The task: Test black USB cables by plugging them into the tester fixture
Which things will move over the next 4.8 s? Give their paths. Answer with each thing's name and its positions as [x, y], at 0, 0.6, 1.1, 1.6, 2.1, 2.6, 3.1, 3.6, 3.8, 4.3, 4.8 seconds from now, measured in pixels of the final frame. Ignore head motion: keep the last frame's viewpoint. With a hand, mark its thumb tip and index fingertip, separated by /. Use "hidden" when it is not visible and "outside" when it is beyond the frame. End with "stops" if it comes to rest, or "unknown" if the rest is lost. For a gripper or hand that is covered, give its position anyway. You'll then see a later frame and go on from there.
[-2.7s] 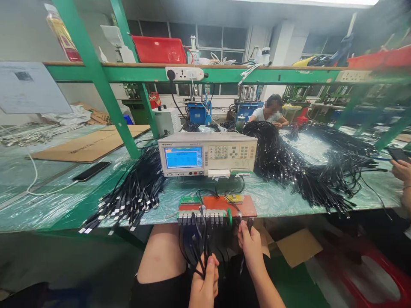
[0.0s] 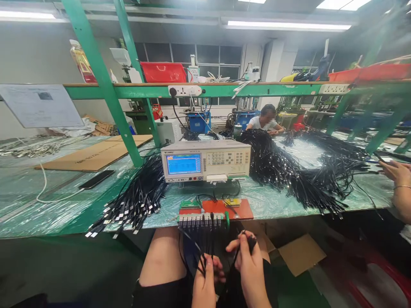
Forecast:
left hand: [210, 257]/[216, 266] [210, 254]/[217, 264] [209, 253]/[217, 264] [207, 251]/[214, 263] [210, 253]/[218, 265] [213, 263]/[220, 273] [215, 267]/[222, 277] [222, 259]/[227, 271] [212, 254]/[219, 265] [214, 253]/[221, 265] [210, 253]/[220, 263]
right hand: [243, 236]/[238, 237] [239, 222]/[238, 232] [237, 223]/[236, 235] [237, 222]/[238, 236] [237, 219]/[235, 230] [236, 220]/[234, 235] [236, 221]/[235, 230] [236, 223]/[231, 229] [237, 222]/[233, 231] [238, 223]/[235, 237] [238, 223]/[236, 238]

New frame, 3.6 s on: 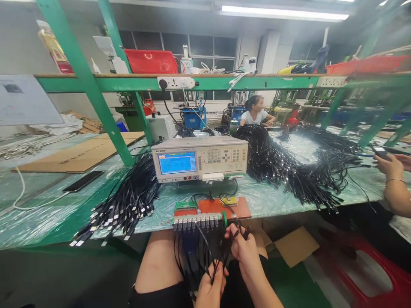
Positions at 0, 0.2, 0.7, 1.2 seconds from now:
left hand: [220, 263]/[225, 274] [209, 258]/[217, 268] [212, 257]/[218, 268] [208, 258]/[218, 266]
right hand: [233, 225]/[229, 230] [234, 223]/[230, 232] [236, 224]/[233, 238] [236, 224]/[234, 238]

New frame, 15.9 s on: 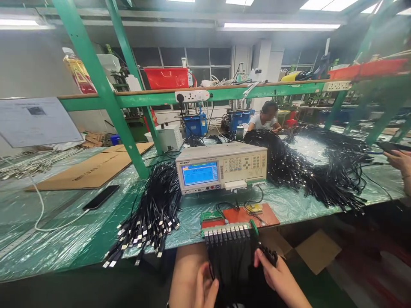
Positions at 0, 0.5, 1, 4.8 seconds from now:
bunch of black USB cables: [230, 261] [230, 250] [230, 250] hidden
left hand: [213, 274]/[209, 261] [233, 260]/[230, 260] [231, 262]/[227, 265] [150, 210]/[160, 208]

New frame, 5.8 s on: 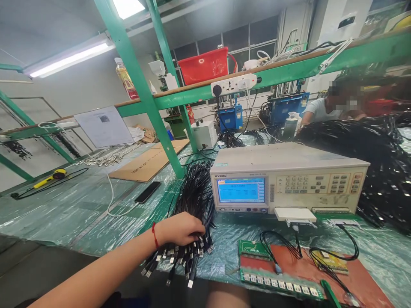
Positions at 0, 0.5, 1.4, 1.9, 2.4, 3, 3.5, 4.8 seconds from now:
bunch of black USB cables: [199, 228] [193, 196] [188, 196] [192, 221] [181, 203] [183, 224] [177, 232] [173, 215]
left hand: [196, 238]/[199, 239] [192, 204]/[195, 202] [187, 200]/[190, 205] [183, 231]/[191, 234] [171, 210]/[183, 204] [168, 224]/[182, 224] [166, 232]/[176, 235] [169, 213]/[176, 213]
right hand: [293, 269]/[298, 258] [271, 247]/[264, 228] [282, 239]/[277, 232] unknown

